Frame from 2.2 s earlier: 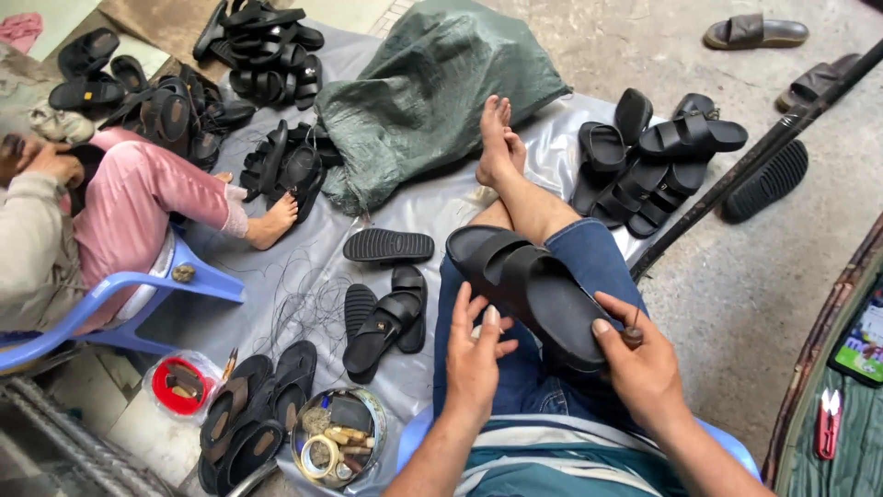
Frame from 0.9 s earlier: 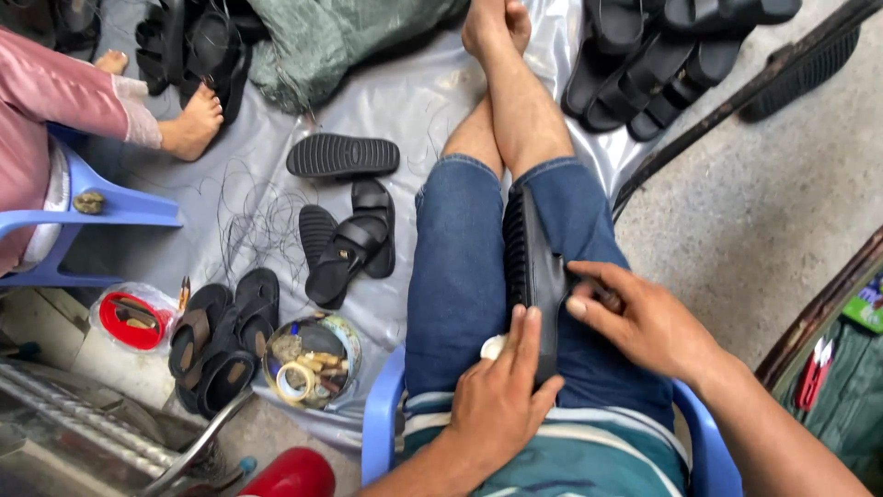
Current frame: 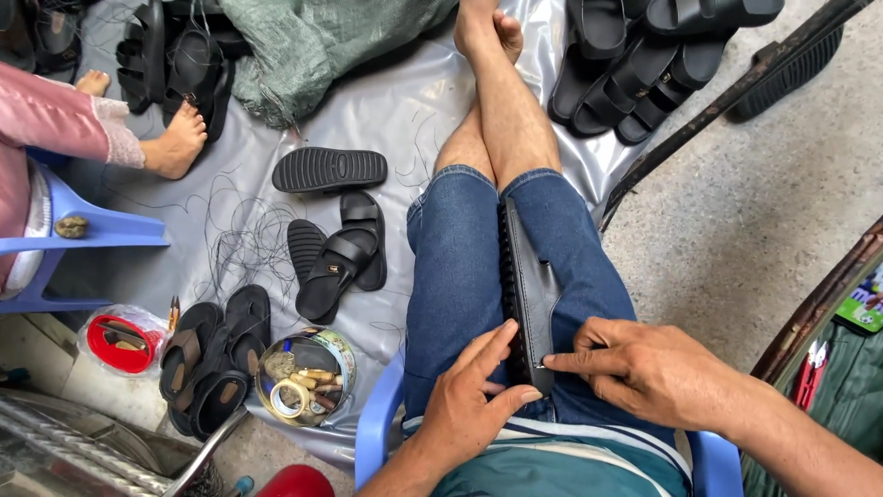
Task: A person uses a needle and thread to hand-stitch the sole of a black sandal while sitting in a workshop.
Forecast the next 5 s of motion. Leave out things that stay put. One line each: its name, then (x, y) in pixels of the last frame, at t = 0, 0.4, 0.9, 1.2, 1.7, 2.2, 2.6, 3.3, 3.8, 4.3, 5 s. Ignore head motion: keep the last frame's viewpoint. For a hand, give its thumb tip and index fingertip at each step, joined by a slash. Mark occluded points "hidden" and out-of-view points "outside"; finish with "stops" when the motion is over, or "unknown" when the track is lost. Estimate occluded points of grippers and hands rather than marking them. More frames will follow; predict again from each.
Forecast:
wooden-handled stitching awl: (579, 356) (581, 360) (552, 356) (555, 369) (589, 386) (589, 386) (589, 386) (545, 368) (567, 370) (749, 300) (598, 379)
black stitching thread: hidden (475, 301) hidden hidden hidden hidden (513, 356) (501, 359) hidden hidden hidden
left hand: (534, 395)/(519, 328) (543, 387)/(528, 326) (545, 384)/(527, 324) (541, 393)/(513, 322) (474, 428)/(481, 425) (214, 359)/(224, 348) (511, 394)/(506, 329) (475, 351)/(476, 332) (498, 387)/(519, 350) (377, 378)/(390, 350) (559, 392)/(505, 305)
right hand: (592, 378)/(542, 363) (583, 391)/(549, 358) (571, 369)/(551, 355) (560, 375)/(557, 366) (503, 451)/(468, 405) (702, 361)/(675, 353) (539, 353)/(538, 342) (542, 385)/(543, 365) (585, 399)/(543, 359) (761, 275)/(780, 275) (586, 387)/(591, 382)

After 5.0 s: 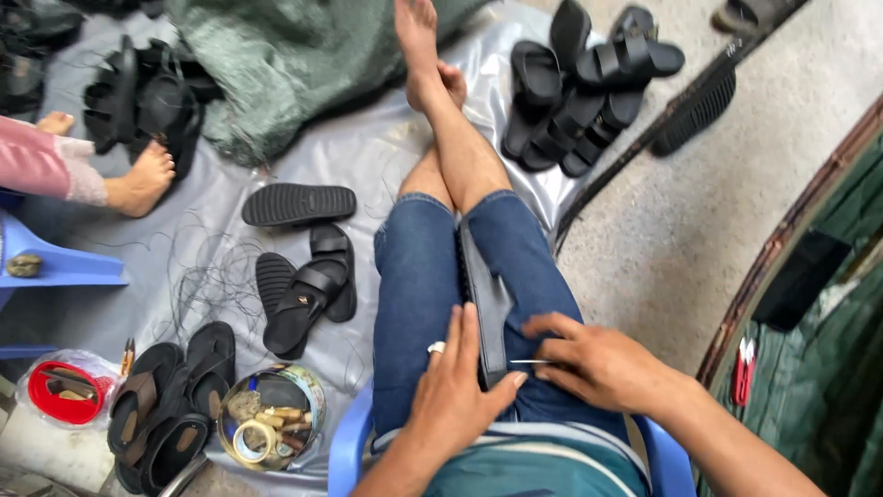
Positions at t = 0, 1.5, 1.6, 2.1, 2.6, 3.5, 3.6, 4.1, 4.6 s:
wooden-handled stitching awl: (549, 363) (535, 311) (514, 363) (515, 375) (513, 379) (535, 373) (535, 369) (521, 372) (512, 375)
left hand: (518, 383)/(468, 308) (484, 411)/(478, 340) (484, 407)/(478, 341) (489, 405)/(481, 344) (489, 407)/(484, 349) (498, 404)/(493, 351) (502, 403)/(496, 351) (495, 400)/(490, 347) (473, 396)/(474, 367)
right hand: (540, 373)/(545, 370) (544, 330)/(526, 297) (518, 371)/(497, 347) (500, 378)/(500, 374) (538, 392)/(500, 368) (546, 394)/(511, 376) (545, 392)/(511, 375) (534, 381)/(507, 370) (526, 388)/(506, 372)

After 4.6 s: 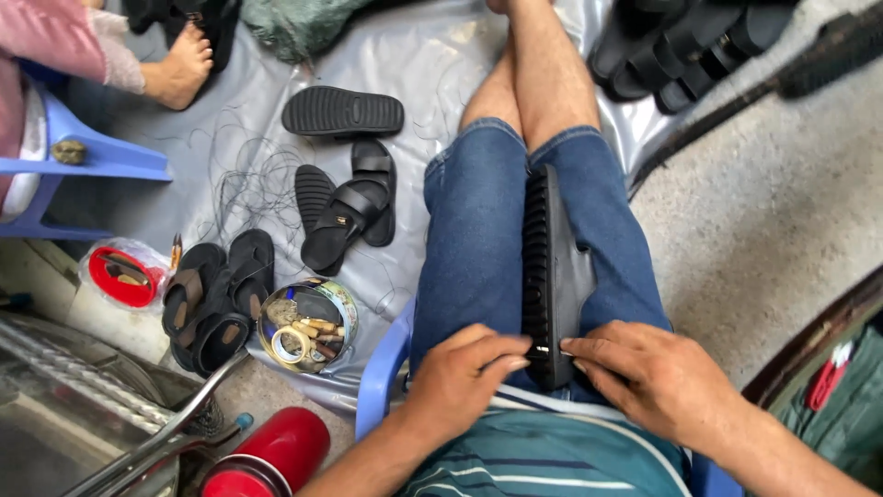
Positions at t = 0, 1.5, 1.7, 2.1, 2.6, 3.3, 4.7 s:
wooden-handled stitching awl: (574, 355) (610, 359) (594, 353) outside (609, 374) (608, 357) (597, 339)
black stitching thread: hidden (572, 349) (571, 352) (568, 360) (564, 370) (564, 356) (557, 344)
left hand: (523, 368)/(528, 336) (558, 365)/(563, 358) (551, 385)/(554, 373) (543, 385)/(549, 381) (545, 388)/(551, 383) (532, 390)/(549, 384) (555, 368)/(530, 333)
right hand: (586, 370)/(565, 348) (591, 373)/(589, 357) (583, 363)/(594, 360) outside (589, 386)/(586, 378) (580, 354)/(573, 347) (571, 340)/(565, 333)

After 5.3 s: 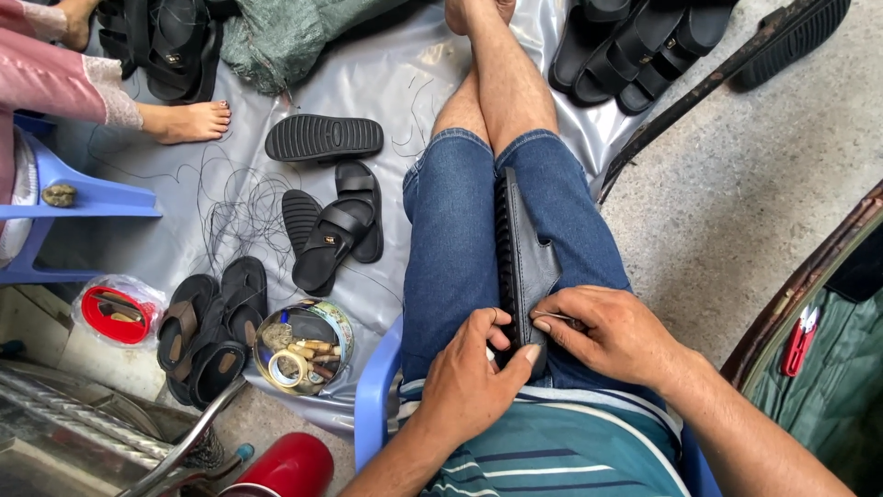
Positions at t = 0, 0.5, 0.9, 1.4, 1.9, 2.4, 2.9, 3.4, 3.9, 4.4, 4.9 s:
wooden-handled stitching awl: (568, 320) (555, 323) (564, 326) (581, 377) (565, 334) (568, 331) (568, 331) (556, 331) (550, 335) (556, 337) (576, 336)
black stitching thread: (531, 329) (525, 328) (526, 331) (524, 359) hidden hidden hidden hidden hidden hidden hidden
left hand: (532, 354)/(508, 323) (517, 365)/(510, 321) (505, 353)/(512, 322) (415, 351)/(444, 343) (522, 370)/(510, 342) (522, 369)/(511, 343) (523, 368)/(515, 344) (521, 366)/(515, 343) (479, 367)/(493, 354) (490, 333)/(494, 315) (495, 351)/(542, 317)
right hand: (541, 324)/(536, 319) (534, 324)/(529, 319) (543, 324)/(538, 319) (564, 384)/(551, 363) (576, 345)/(532, 331) (578, 345)/(528, 331) (574, 353)/(538, 329) (564, 341)/(532, 329) (558, 350)/(535, 328) (555, 350)/(529, 329) (588, 363)/(545, 329)

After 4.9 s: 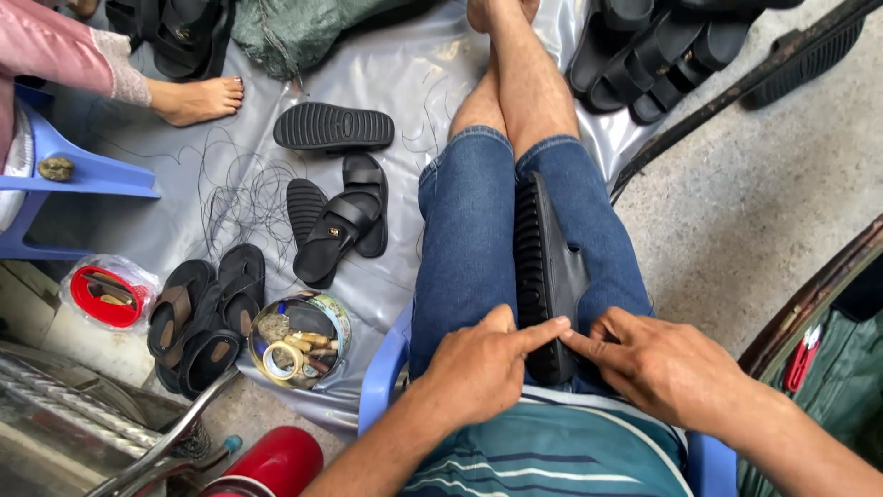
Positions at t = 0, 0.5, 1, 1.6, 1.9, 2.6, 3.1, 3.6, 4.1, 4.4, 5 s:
wooden-handled stitching awl: (596, 340) (627, 341) (600, 354) (589, 339) (597, 314) (616, 349) (598, 322) (602, 321) (597, 335) (622, 345) (583, 334)
black stitching thread: hidden (584, 336) (563, 351) (552, 341) hidden hidden hidden hidden hidden hidden hidden
left hand: (516, 352)/(564, 320) (571, 356)/(575, 327) (539, 374)/(552, 367) (507, 352)/(517, 325) (498, 434)/(545, 401) (536, 373)/(532, 303) (378, 408)/(394, 391) unknown
right hand: (607, 367)/(564, 331) (649, 358)/(600, 306) (575, 369)/(583, 375) (585, 349)/(574, 326) (566, 320)/(558, 316) (582, 343)/(574, 344) (564, 331)/(557, 325) (566, 330)/(557, 323) (564, 340)/(558, 330) (596, 357)/(589, 356) (593, 352)/(559, 326)

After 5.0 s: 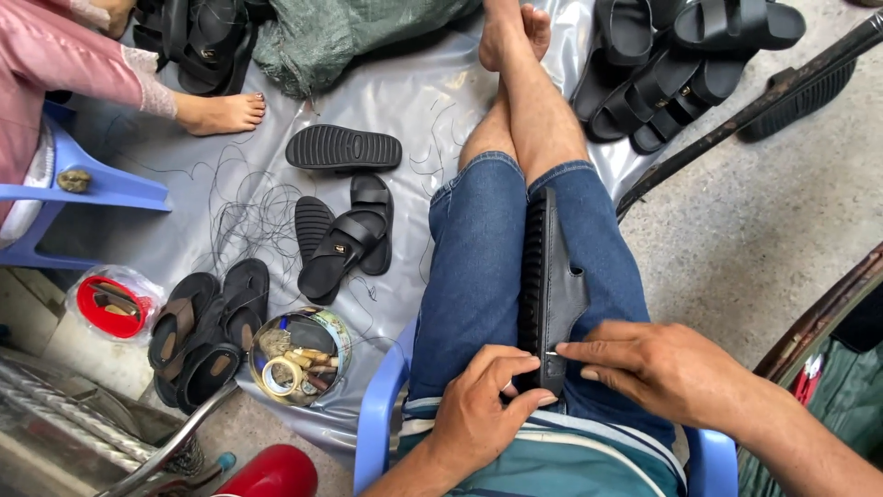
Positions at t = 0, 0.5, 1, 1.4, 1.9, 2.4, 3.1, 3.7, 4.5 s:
wooden-handled stitching awl: (579, 358) (590, 354) (585, 351) (579, 357) (584, 358) (577, 360) (643, 356) (636, 360) (599, 373)
black stitching thread: hidden hidden hidden hidden (514, 357) (545, 348) (596, 348) (580, 357) (558, 363)
left hand: (550, 398)/(534, 366) (547, 396)/(533, 366) (546, 390)/(538, 363) (553, 389)/(548, 362) (476, 371)/(487, 374) (537, 370)/(545, 343) (577, 361)/(582, 350) (556, 373)/(561, 368) (504, 368)/(513, 345)
right hand: (589, 375)/(556, 349) (598, 367)/(554, 347) (584, 378)/(557, 347) (573, 361)/(561, 349) (593, 369)/(567, 348) (585, 374)/(559, 349) (653, 378)/(612, 317) (594, 362)/(615, 374) (583, 375)/(576, 353)

